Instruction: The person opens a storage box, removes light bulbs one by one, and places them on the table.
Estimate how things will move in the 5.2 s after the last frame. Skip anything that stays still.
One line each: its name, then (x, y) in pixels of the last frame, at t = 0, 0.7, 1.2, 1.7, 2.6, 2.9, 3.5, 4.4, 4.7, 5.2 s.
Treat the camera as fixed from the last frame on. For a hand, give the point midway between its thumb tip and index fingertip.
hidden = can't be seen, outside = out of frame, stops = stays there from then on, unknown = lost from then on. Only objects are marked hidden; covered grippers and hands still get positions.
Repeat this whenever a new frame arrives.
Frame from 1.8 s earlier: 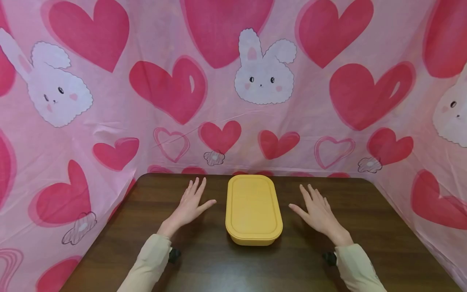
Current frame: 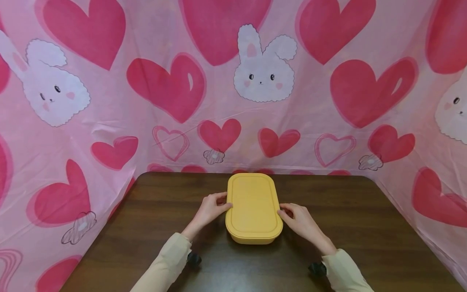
yellow box lid: (253, 204) (253, 204) (253, 202) (244, 199) (208, 202) (199, 204) (183, 208) (174, 214) stops
left hand: (230, 200) (230, 200) (230, 199) (222, 195) (186, 196) (176, 199) (161, 204) (153, 212) stops
right hand: (279, 211) (279, 209) (278, 206) (270, 207) (232, 216) (223, 219) (205, 224) (195, 231) stops

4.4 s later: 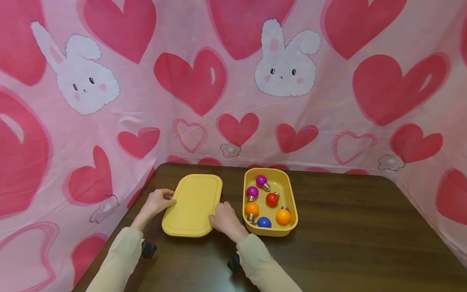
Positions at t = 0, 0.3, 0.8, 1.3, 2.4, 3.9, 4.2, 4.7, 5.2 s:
left hand: (173, 200) (173, 203) (173, 201) (173, 204) (172, 205) (225, 194) (235, 196) (244, 200) (248, 203)
right hand: (213, 220) (213, 222) (212, 220) (213, 221) (210, 219) (255, 208) (260, 216) (263, 225) (263, 225)

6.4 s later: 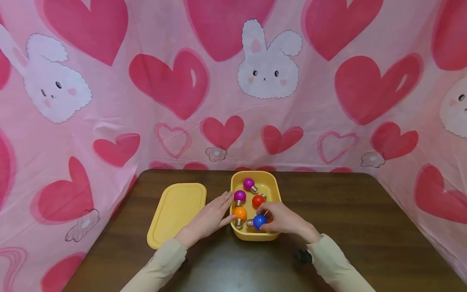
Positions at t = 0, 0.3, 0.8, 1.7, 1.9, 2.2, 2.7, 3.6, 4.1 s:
blue light bulb: (258, 221) (263, 215) (280, 202) (309, 200) stops
right hand: (258, 225) (263, 219) (282, 205) (313, 203) stops

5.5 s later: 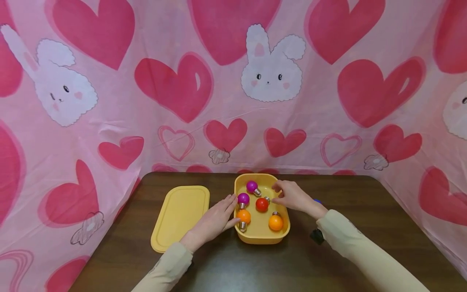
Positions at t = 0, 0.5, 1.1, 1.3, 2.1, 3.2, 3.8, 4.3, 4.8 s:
red light bulb: (262, 204) (262, 204) (263, 208) (263, 209) (260, 204) (278, 189) (306, 186) (324, 192) (328, 199)
right hand: (272, 198) (265, 201) (259, 206) (259, 208) (260, 210) (277, 192) (305, 190) (326, 196) (331, 203)

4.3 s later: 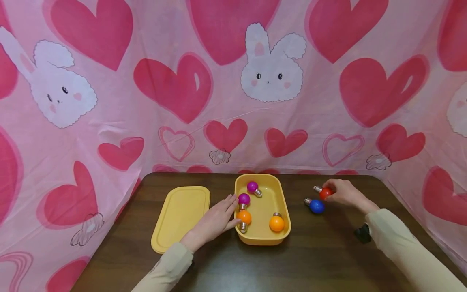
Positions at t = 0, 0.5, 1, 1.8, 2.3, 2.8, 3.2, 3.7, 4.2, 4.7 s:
red light bulb: (325, 193) (330, 200) stops
right hand: (327, 197) (333, 203) (332, 205) (332, 206) (330, 205) (330, 203) (327, 197) (315, 196) (287, 200) (261, 207)

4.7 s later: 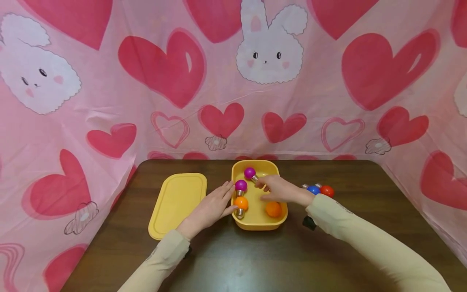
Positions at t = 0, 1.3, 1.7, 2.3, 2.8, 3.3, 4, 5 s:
orange light bulb: (241, 205) (245, 211) (247, 212) (258, 197) (279, 177) (307, 171) (332, 177) (339, 188)
right hand: (258, 196) (247, 211) (248, 213) (258, 200) (280, 179) (308, 173) (336, 177) (345, 189)

